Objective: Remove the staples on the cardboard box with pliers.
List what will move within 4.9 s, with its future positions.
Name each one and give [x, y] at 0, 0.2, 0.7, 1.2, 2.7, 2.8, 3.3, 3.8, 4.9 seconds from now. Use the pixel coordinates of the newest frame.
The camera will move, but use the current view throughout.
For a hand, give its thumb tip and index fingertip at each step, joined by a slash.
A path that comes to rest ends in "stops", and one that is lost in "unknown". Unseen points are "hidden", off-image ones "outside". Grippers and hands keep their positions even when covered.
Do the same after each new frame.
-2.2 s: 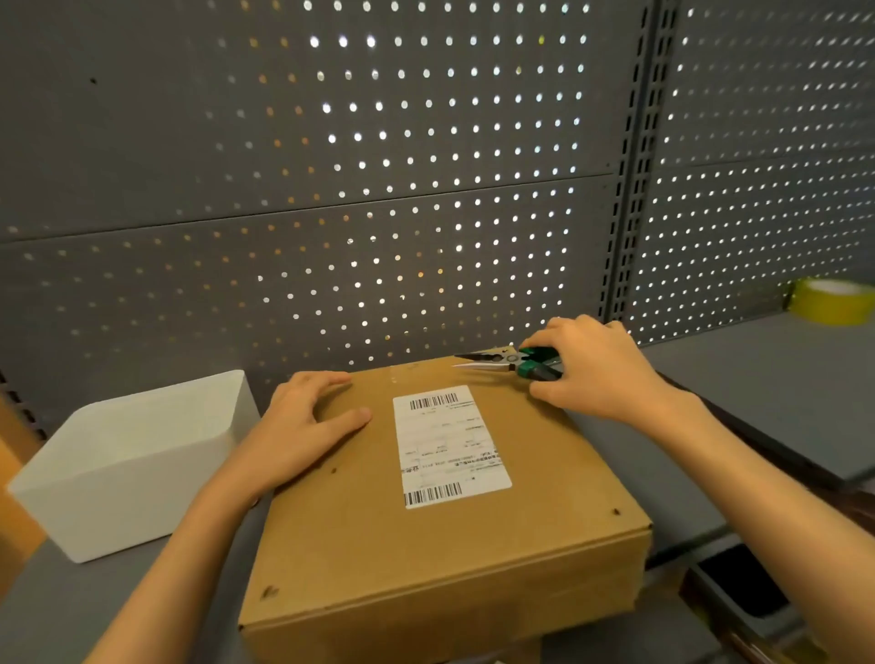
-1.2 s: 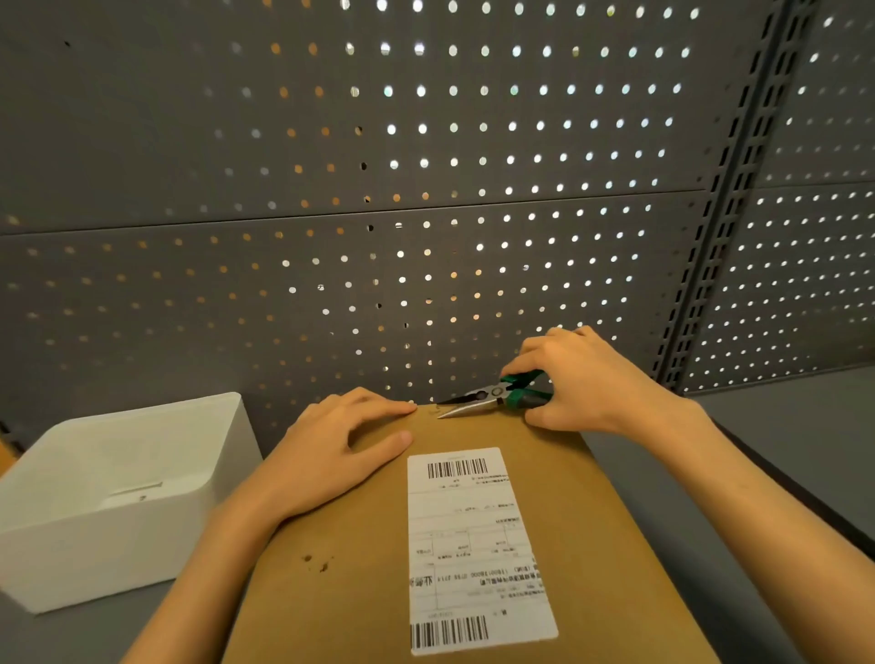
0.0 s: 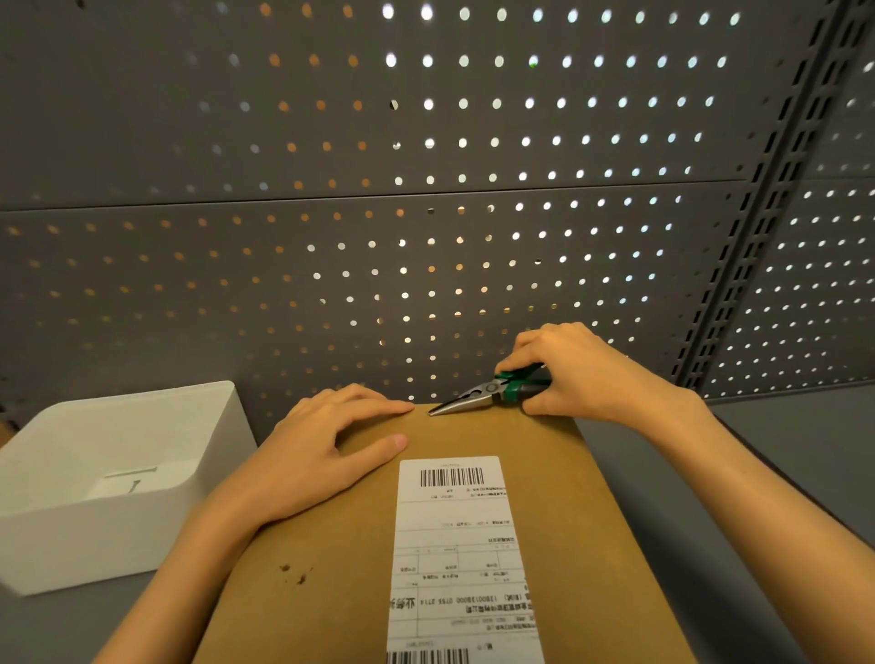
green-handled needle-nose pliers: [503, 389] [505, 390] [503, 385] [505, 388] [190, 397] [169, 407] [167, 402] [416, 348] [616, 454]
small metal staple: [429, 413] [429, 412] [430, 412] [430, 412] [152, 417] [142, 429] hidden hidden hidden
left hand: [402, 437]/[420, 403] [403, 436]/[420, 404] [403, 439]/[422, 403] [403, 438]/[423, 404] [372, 413]/[376, 400] [369, 414]/[370, 383] [369, 410]/[364, 367] [370, 414]/[377, 396] [371, 413]/[375, 402]
right hand: [517, 393]/[481, 362] [518, 393]/[483, 364] [520, 394]/[485, 363] [522, 391]/[487, 365] [287, 381]/[254, 359] [269, 389]/[239, 366] [263, 389]/[246, 358] [452, 351]/[440, 312] [595, 459]/[608, 425]

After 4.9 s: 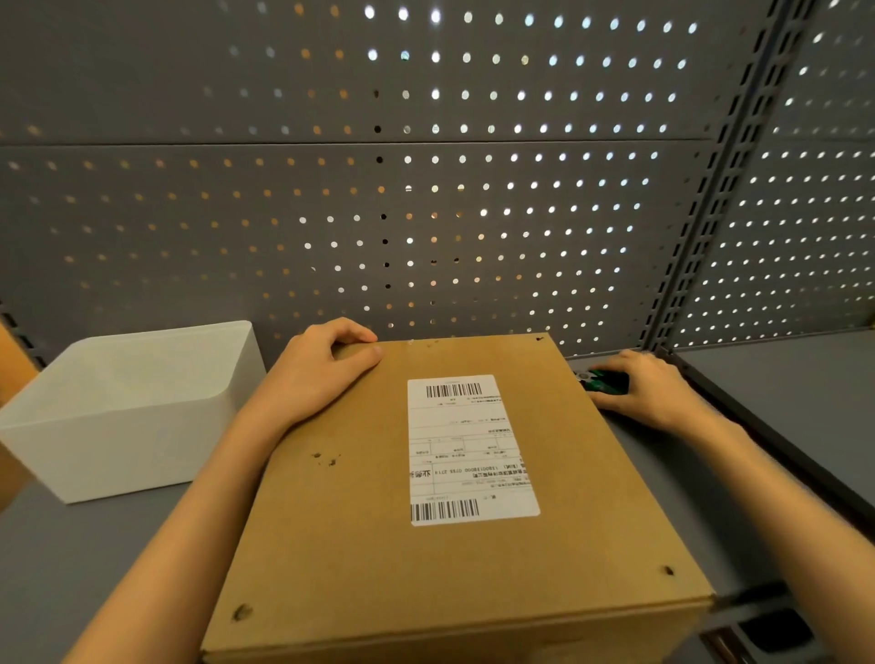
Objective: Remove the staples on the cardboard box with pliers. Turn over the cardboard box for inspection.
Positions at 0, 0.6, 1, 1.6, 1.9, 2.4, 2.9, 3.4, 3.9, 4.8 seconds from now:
brown cardboard box with shipping label: [454, 493] [454, 493] [446, 487] [452, 454] [450, 381] [444, 312] [423, 322] [461, 344] [455, 388] [486, 320]
green-handled needle-nose pliers: [596, 382] [618, 399] [639, 416] stops
left hand: [381, 345]/[384, 336] [378, 343]/[382, 334] [343, 386]/[301, 339] [313, 451]/[311, 388] [280, 427]/[210, 284] [284, 458]/[201, 321] [272, 441]/[206, 315] [232, 423]/[235, 290] [221, 369]/[278, 378] [227, 351]/[281, 322]
right hand: [578, 394]/[589, 367] [572, 358]/[572, 346] [546, 370]/[531, 401] [578, 434]/[551, 376] [609, 403]/[595, 274] [565, 422]/[653, 282] [599, 392]/[690, 175] [638, 334]/[625, 265] [661, 307]/[608, 320] [639, 324]/[648, 339]

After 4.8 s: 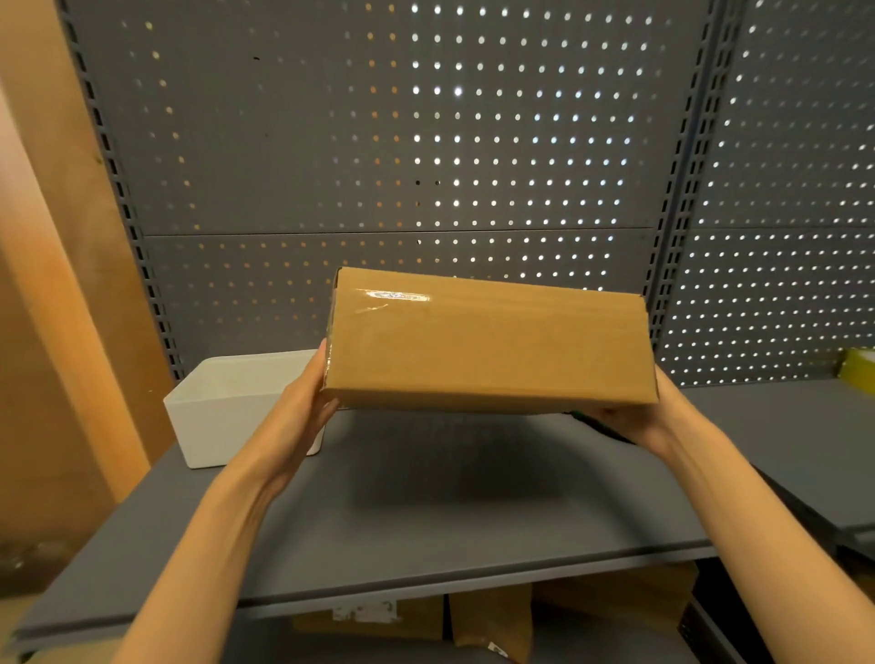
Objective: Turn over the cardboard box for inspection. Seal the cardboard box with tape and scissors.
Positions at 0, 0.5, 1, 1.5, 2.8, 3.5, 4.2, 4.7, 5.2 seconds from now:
brown cardboard box with shipping label: [488, 345] [452, 347] [466, 420] [458, 436] [497, 449] stops
yellowish packing tape roll: [859, 370] [859, 370] [859, 370] [859, 370] [859, 370] [859, 370] [859, 370] [859, 370] [825, 378]
left hand: [337, 342]/[367, 326] [314, 367]/[344, 359] [323, 389]/[363, 393] [341, 403]/[368, 405] [499, 360]/[494, 355] [873, 380]/[854, 370] outside outside outside
right hand: [586, 343]/[585, 348] [581, 336]/[568, 357] [583, 354]/[549, 376] [553, 388]/[528, 406] [648, 397]/[663, 381] outside outside outside outside

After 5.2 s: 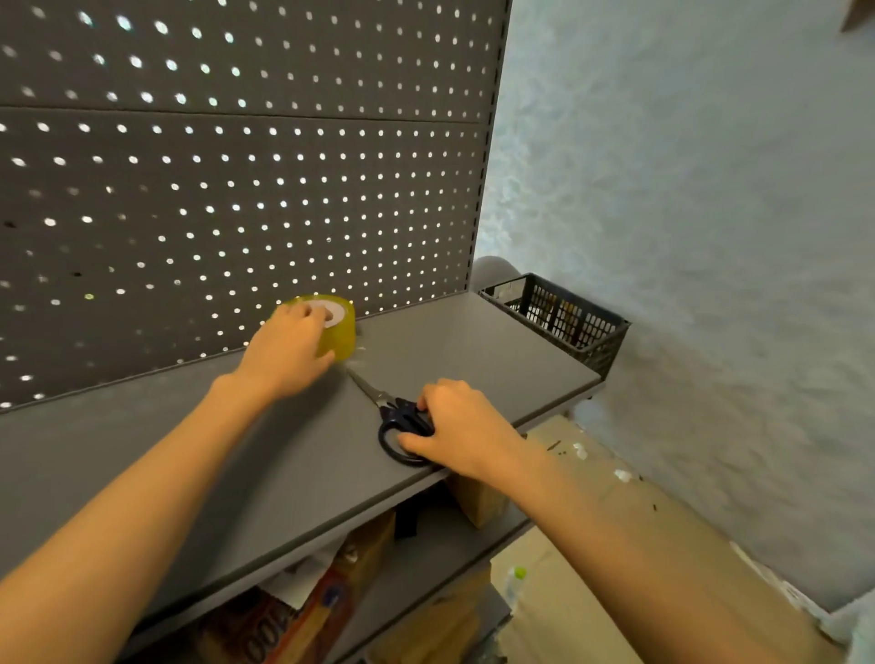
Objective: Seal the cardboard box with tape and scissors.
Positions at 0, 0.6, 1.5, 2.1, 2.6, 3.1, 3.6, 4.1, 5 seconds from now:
yellowish packing tape roll: [325, 327] [318, 327] outside hidden hidden hidden hidden hidden hidden
black-handled scissors: [396, 413] [420, 398] [147, 444] outside hidden hidden hidden hidden hidden
left hand: [330, 349]/[321, 313] [329, 342]/[316, 326] outside unknown
right hand: [399, 429]/[423, 413] [429, 393]/[439, 380] [167, 450]/[185, 432] outside unknown

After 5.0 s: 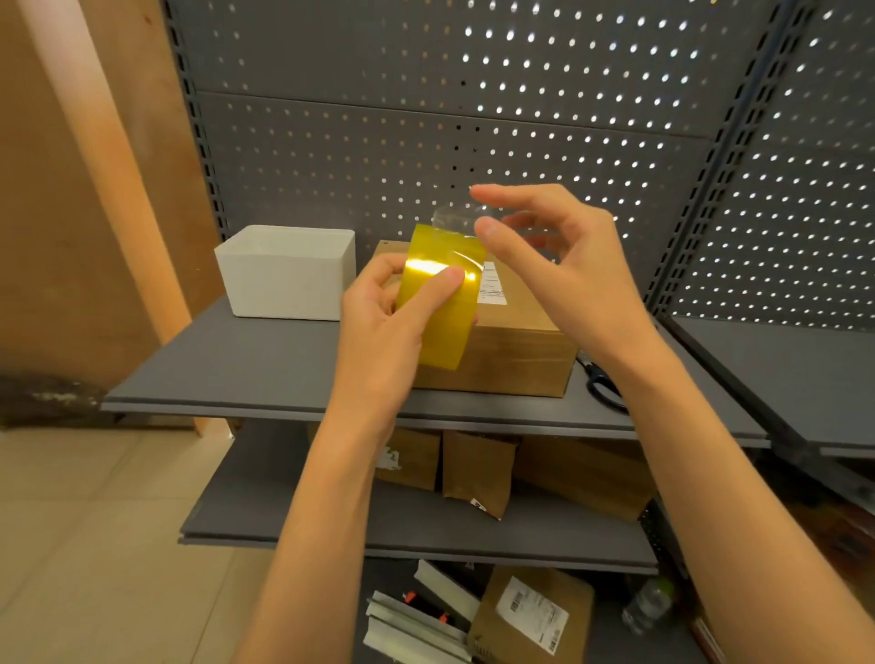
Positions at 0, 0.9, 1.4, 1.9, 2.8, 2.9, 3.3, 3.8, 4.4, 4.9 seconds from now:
yellowish packing tape roll: [440, 296] [450, 362] [422, 381] [387, 381] [261, 327] [255, 314] [271, 297] [286, 307] [297, 324] [298, 325]
left hand: [456, 263]/[450, 254] [470, 322]/[461, 317] [437, 339]/[428, 339] [402, 322]/[408, 357] [281, 253]/[252, 299] [288, 250]/[242, 292] [314, 253]/[264, 271] [327, 267]/[280, 282] [329, 279]/[296, 301] [333, 280]/[298, 302]
right hand: [480, 219]/[470, 189] [461, 285]/[447, 277] [424, 306]/[420, 304] [411, 266]/[406, 270] [380, 247]/[375, 253] [377, 252]/[374, 259] [385, 266]/[383, 274] [396, 285]/[401, 294] [405, 295]/[404, 295] [329, 309]/[359, 274]

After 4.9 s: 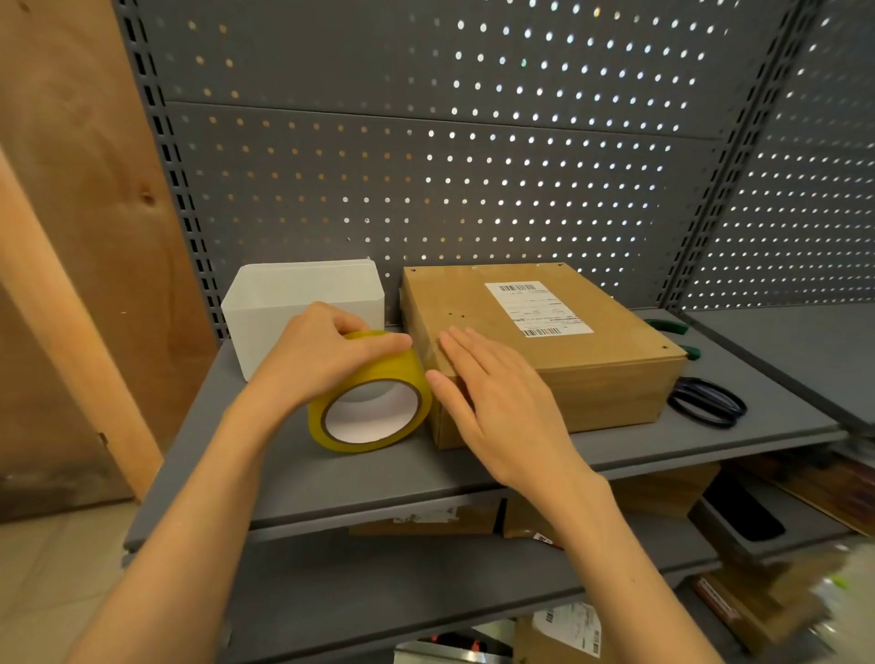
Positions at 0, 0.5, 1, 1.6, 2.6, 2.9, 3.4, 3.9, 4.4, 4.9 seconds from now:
yellowish packing tape roll: [369, 393] [369, 395] [363, 390] [338, 402] [341, 404] [343, 406] stops
black-handled scissors: [703, 400] [703, 400] [703, 400] [703, 400] [703, 400] [703, 400] [703, 400] [686, 394] [698, 372] [581, 348]
left hand: [415, 334]/[356, 361] [412, 337]/[359, 368] [412, 332]/[370, 358] [402, 355]/[358, 369] [395, 341]/[406, 356] [420, 355]/[404, 360] stops
right hand: [427, 372]/[436, 320] [415, 380]/[434, 326] [410, 399]/[429, 332] [420, 393]/[432, 329] [422, 390]/[432, 327] [420, 390]/[432, 325] [523, 324]/[530, 280] [695, 383]/[706, 368] [707, 374]/[721, 379] [550, 364]/[593, 350]

